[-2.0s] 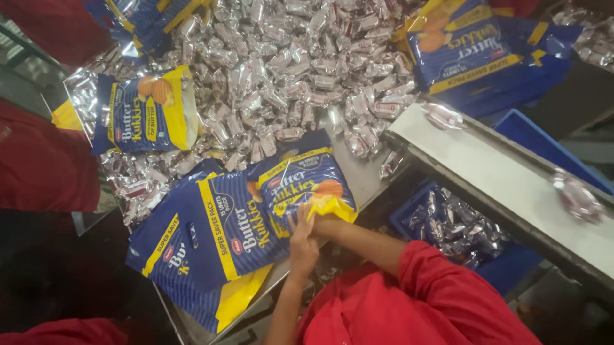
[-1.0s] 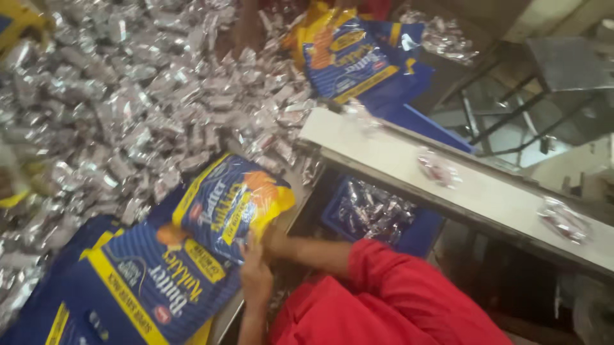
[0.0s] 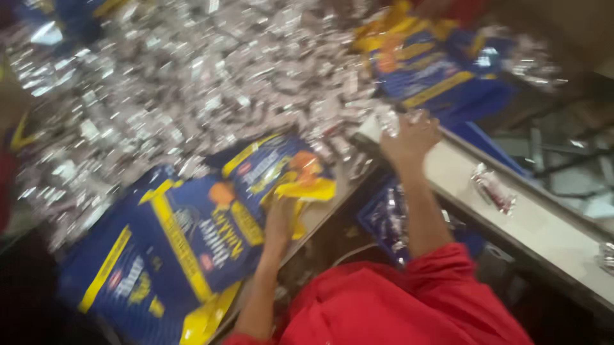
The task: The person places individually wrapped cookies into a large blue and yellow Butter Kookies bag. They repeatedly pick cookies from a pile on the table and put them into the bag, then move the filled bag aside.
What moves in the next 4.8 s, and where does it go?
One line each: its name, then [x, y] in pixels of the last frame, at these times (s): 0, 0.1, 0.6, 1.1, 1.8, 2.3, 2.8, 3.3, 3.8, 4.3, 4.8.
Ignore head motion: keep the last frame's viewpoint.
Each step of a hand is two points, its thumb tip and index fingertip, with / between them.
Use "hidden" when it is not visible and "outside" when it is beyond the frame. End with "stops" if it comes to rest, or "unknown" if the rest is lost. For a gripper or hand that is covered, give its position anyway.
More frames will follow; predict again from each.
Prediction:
blue and yellow Butter Kukkies bag: [276, 172] [278, 175] [281, 186] [296, 187] [292, 179] [272, 190] [281, 184] [282, 182] [276, 185] [266, 188] [146, 200]
silver wrapped cookie: [389, 121] [378, 125] [307, 215] hidden hidden hidden hidden hidden hidden hidden hidden
silver wrapped cookie: hidden hidden hidden [481, 156] [427, 127] [391, 184] hidden hidden hidden hidden hidden
silver wrapped cookie: hidden hidden hidden hidden hidden hidden [540, 198] [540, 198] [397, 174] hidden hidden
left hand: [289, 216]/[289, 196] [290, 217]/[293, 195] [295, 228]/[295, 204] [308, 247]/[317, 227] [303, 241]/[308, 212] [297, 237]/[294, 205] [305, 243]/[314, 218] [302, 241]/[312, 217] [296, 238]/[303, 211] [295, 241]/[301, 223] [255, 248]/[257, 242]
right hand: [381, 134]/[398, 116] [372, 142]/[380, 122] [303, 217]/[308, 201] [310, 219]/[307, 207] [422, 146]/[439, 117] [393, 209]/[389, 185] [292, 220]/[288, 207] [332, 208]/[326, 197] [398, 190]/[405, 167] [292, 241]/[285, 232] [242, 182]/[224, 168]

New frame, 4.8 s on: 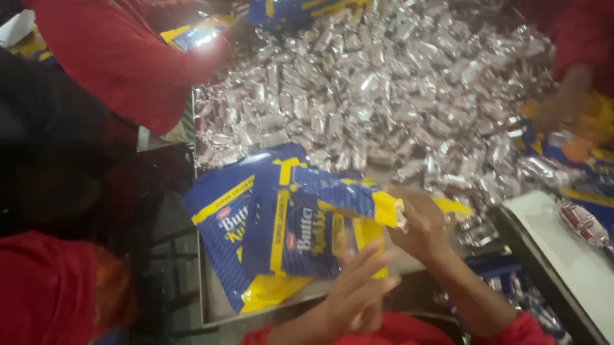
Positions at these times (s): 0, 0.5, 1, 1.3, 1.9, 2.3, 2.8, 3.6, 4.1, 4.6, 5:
blue and yellow Butter Kukkies bag: [360, 198] [257, 68] [264, 83] [264, 83] [264, 83] [264, 83] [264, 83] [264, 83] [264, 83] hidden hidden
blue and yellow Butter Kukkies bag: [305, 235] [328, 231] [343, 248] [329, 231] [311, 237] [326, 201] [321, 232] [332, 221] [351, 202] [410, 248] [388, 228]
silver wrapped cookie: hidden hidden hidden outside [520, 229] [468, 195] [380, 222] [366, 237] hidden hidden hidden
left hand: [373, 279]/[383, 275] [388, 275]/[377, 239] [410, 286]/[418, 266] [418, 280]/[405, 265] [366, 283]/[363, 280] [353, 264]/[359, 260] [312, 285]/[309, 279] [306, 283]/[318, 273] [369, 256]/[373, 234] [406, 301]/[419, 278] [370, 253]/[375, 234]
right hand: [385, 214]/[380, 195] [295, 127]/[279, 112] [459, 289]/[456, 275] [499, 277]/[503, 265] [502, 243]/[515, 222] [460, 210]/[470, 189] [368, 237]/[367, 219] [362, 249]/[365, 223] [357, 244]/[355, 217] [372, 252]/[373, 231] [392, 278]/[390, 257]

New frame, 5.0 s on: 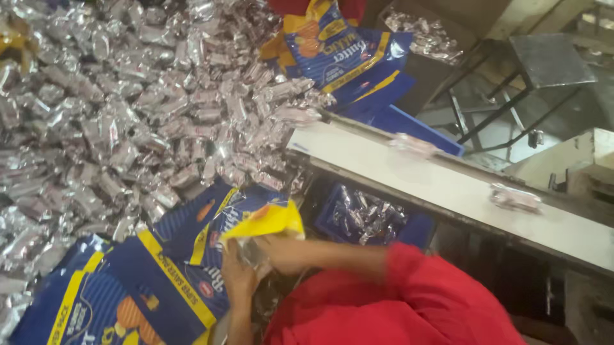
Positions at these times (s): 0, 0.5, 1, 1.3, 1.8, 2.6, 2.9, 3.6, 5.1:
blue and yellow Butter Kukkies bag: [248, 222] [233, 238] [221, 244] [207, 249] [208, 236] [209, 247] [215, 246] [198, 259] [214, 230]
silver wrapped cookie: [515, 198] [361, 158] [256, 263] hidden hidden hidden hidden hidden hidden
silver wrapped cookie: hidden hidden hidden hidden [510, 193] [244, 251] hidden hidden hidden
left hand: [247, 260]/[238, 241] [224, 273]/[213, 250] [230, 277]/[226, 241] [243, 295]/[248, 264] [233, 285]/[226, 264] [199, 286]/[193, 243] [244, 273]/[247, 236] [235, 300]/[239, 277] [216, 274]/[202, 239]
right hand: [272, 267]/[256, 254] [358, 171]/[354, 148] [262, 279]/[238, 253] [215, 278]/[202, 258] [231, 283]/[212, 261] [253, 269]/[235, 236] [235, 259]/[220, 240] [198, 287]/[183, 278] [320, 187]/[314, 165]

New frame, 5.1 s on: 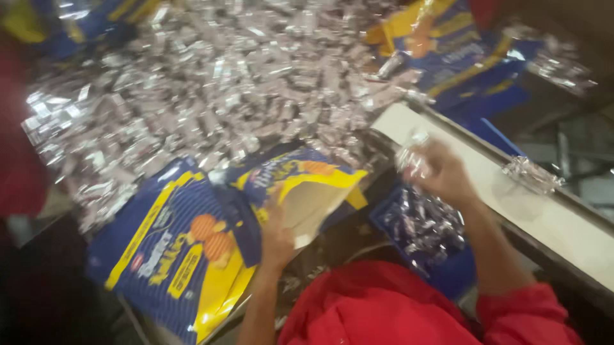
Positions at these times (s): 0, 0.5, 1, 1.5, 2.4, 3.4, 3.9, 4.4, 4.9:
blue and yellow Butter Kukkies bag: [293, 187] [281, 185] [290, 182] [292, 188] [289, 193] [289, 193] [281, 196] [265, 183] [273, 177]
silver wrapped cookie: hidden outside [497, 185] [288, 225] hidden hidden hidden hidden hidden
silver wrapped cookie: hidden hidden hidden hidden hidden [411, 109] [367, 196] hidden hidden
silver wrapped cookie: hidden hidden hidden hidden hidden hidden hidden [507, 177] [416, 105]
left hand: [284, 227]/[282, 192] [302, 238]/[303, 213] [298, 239]/[299, 205] [301, 237]/[270, 205] [302, 244]/[304, 211] [293, 254]/[292, 220] [300, 251]/[293, 218] [298, 235]/[304, 219] [295, 234]/[297, 205]
right hand: [406, 176]/[405, 153] [312, 220]/[304, 210] [484, 191]/[498, 181] [290, 232]/[279, 219] [415, 153]/[420, 126] [415, 130]/[422, 98] [369, 218]/[366, 193] [288, 201]/[287, 183] [401, 120]/[411, 95]

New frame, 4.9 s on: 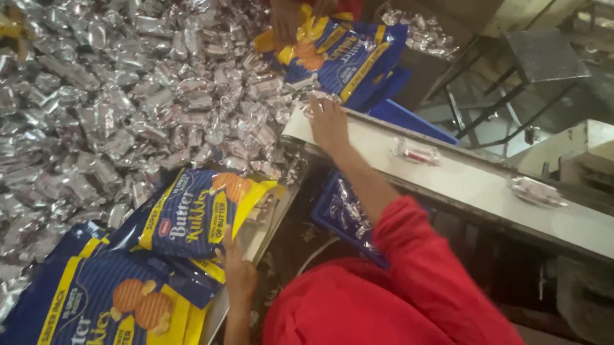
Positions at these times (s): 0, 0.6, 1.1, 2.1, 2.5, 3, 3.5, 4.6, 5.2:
blue and yellow Butter Kukkies bag: [200, 213] [181, 237] [195, 224] [147, 256] outside outside outside stops
blue and yellow Butter Kukkies bag: [187, 271] [187, 271] [187, 271] [187, 271] [187, 271] [215, 240] [195, 245] [174, 265] [177, 273]
silver wrapped cookie: [321, 103] [250, 249] hidden hidden hidden hidden hidden hidden hidden
silver wrapped cookie: hidden hidden hidden hidden hidden hidden [363, 134] [216, 240] [241, 227]
left hand: [243, 262]/[236, 232] [235, 264]/[226, 238] [244, 266]/[238, 237] [223, 263]/[226, 255] [235, 256]/[228, 244] [282, 235]/[254, 222] [258, 237]/[253, 231] [250, 283]/[243, 278] [234, 284]/[230, 290]
right hand: [310, 122]/[312, 97] [259, 266]/[246, 249] [317, 182]/[317, 159] [251, 253]/[238, 234] [71, 215]/[21, 195] [55, 182]/[14, 169] [348, 141]/[346, 120] [213, 270]/[203, 238] [248, 249]/[237, 211]

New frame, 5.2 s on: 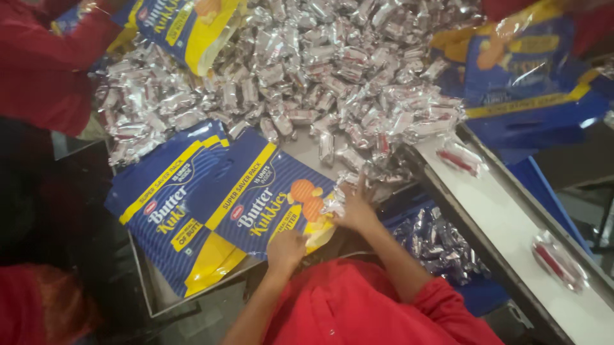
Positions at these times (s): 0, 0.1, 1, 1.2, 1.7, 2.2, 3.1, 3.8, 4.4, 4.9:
blue and yellow Butter Kukkies bag: [269, 201] [270, 202] [247, 183] [266, 177] [318, 202] [324, 176] [321, 177] [326, 184] [323, 193] [332, 197]
silver wrapped cookie: [338, 199] [340, 197] [291, 226] [297, 213] hidden hidden hidden hidden hidden hidden
left hand: [306, 241]/[300, 243] [305, 238]/[301, 240] [267, 225]/[265, 202] [304, 224]/[291, 192] [361, 255]/[375, 229] [315, 220]/[315, 200] [300, 237]/[319, 221] [337, 220]/[355, 190] [342, 234]/[368, 216] [321, 252]/[331, 230]
right hand: [333, 221]/[343, 184] [336, 220]/[342, 183] [309, 251]/[284, 206] [295, 229]/[286, 195] [316, 220]/[315, 201] [375, 248]/[368, 237] [489, 180]/[507, 169] [336, 221]/[331, 207] [315, 206]/[308, 200] [325, 255]/[318, 254]

